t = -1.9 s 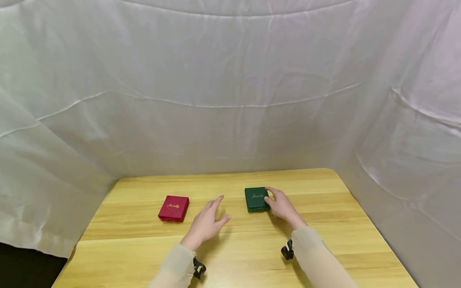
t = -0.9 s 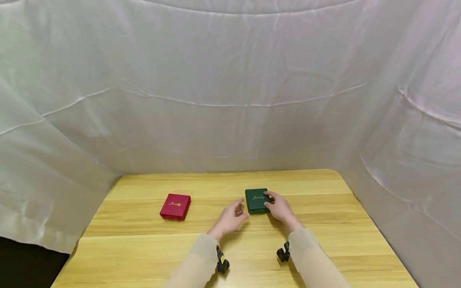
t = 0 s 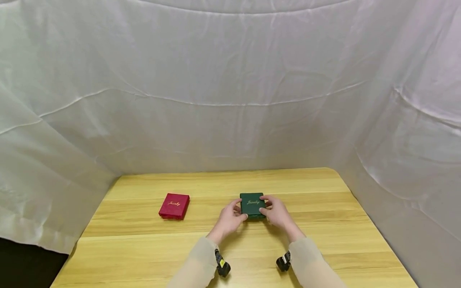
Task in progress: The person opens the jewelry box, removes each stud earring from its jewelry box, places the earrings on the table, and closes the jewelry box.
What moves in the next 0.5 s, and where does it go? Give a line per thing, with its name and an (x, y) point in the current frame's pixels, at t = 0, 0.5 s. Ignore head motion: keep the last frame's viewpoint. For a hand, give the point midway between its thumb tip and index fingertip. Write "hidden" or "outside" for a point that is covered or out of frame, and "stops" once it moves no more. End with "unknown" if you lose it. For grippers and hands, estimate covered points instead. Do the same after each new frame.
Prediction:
green jewelry box lid: (253, 203) (247, 213)
green jewelry box base with black insert: (254, 217) (247, 228)
left hand: (246, 207) (239, 214)
right hand: (261, 203) (255, 213)

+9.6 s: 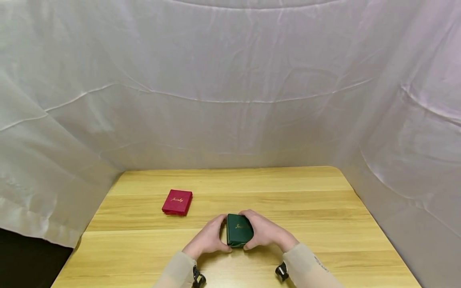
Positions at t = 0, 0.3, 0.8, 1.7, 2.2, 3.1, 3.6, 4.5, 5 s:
green jewelry box lid: (241, 228) (241, 228) (243, 223) (247, 200) stops
green jewelry box base with black insert: (238, 247) (238, 247) (239, 244) (240, 234) stops
right hand: (241, 231) (242, 230) (244, 226) (249, 200) (250, 199) (248, 200) (250, 200) (253, 215) (247, 232)

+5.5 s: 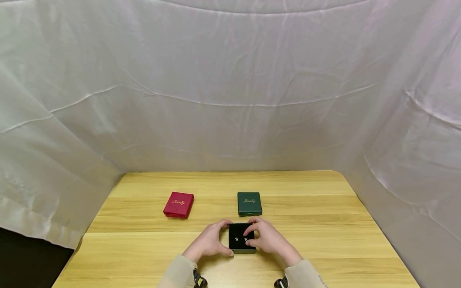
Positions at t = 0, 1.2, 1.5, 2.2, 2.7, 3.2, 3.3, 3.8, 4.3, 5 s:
silver star stud earring: (246, 239) (246, 240) (247, 240) (254, 235) (280, 226) (300, 226) (303, 226) (308, 227) (308, 226) hidden
right hand: (246, 239) (247, 239) (248, 240) (255, 233) (282, 225) (303, 227) (306, 226) (310, 225) (311, 225) (294, 214)

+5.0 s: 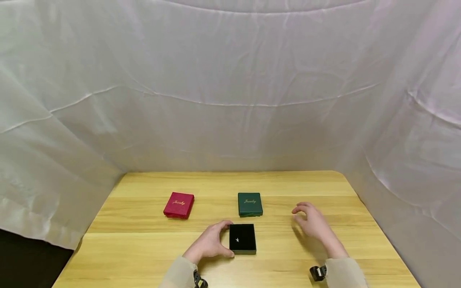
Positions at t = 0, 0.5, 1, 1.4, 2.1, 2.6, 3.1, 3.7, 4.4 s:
right hand: (295, 215) (265, 225) (246, 235) (240, 239) stops

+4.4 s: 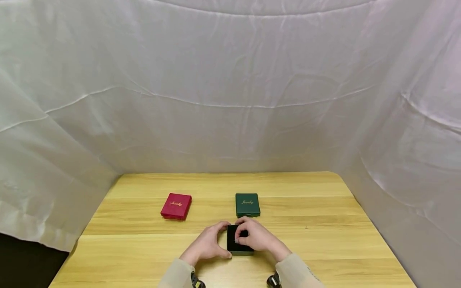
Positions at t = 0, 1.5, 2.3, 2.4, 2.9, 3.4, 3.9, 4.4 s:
silver star stud earring: (236, 242) (295, 230) (299, 230) (300, 230) (301, 229) hidden hidden hidden
right hand: (238, 241) (297, 230) (301, 230) (301, 230) (303, 227) (302, 227) (299, 207) (268, 206)

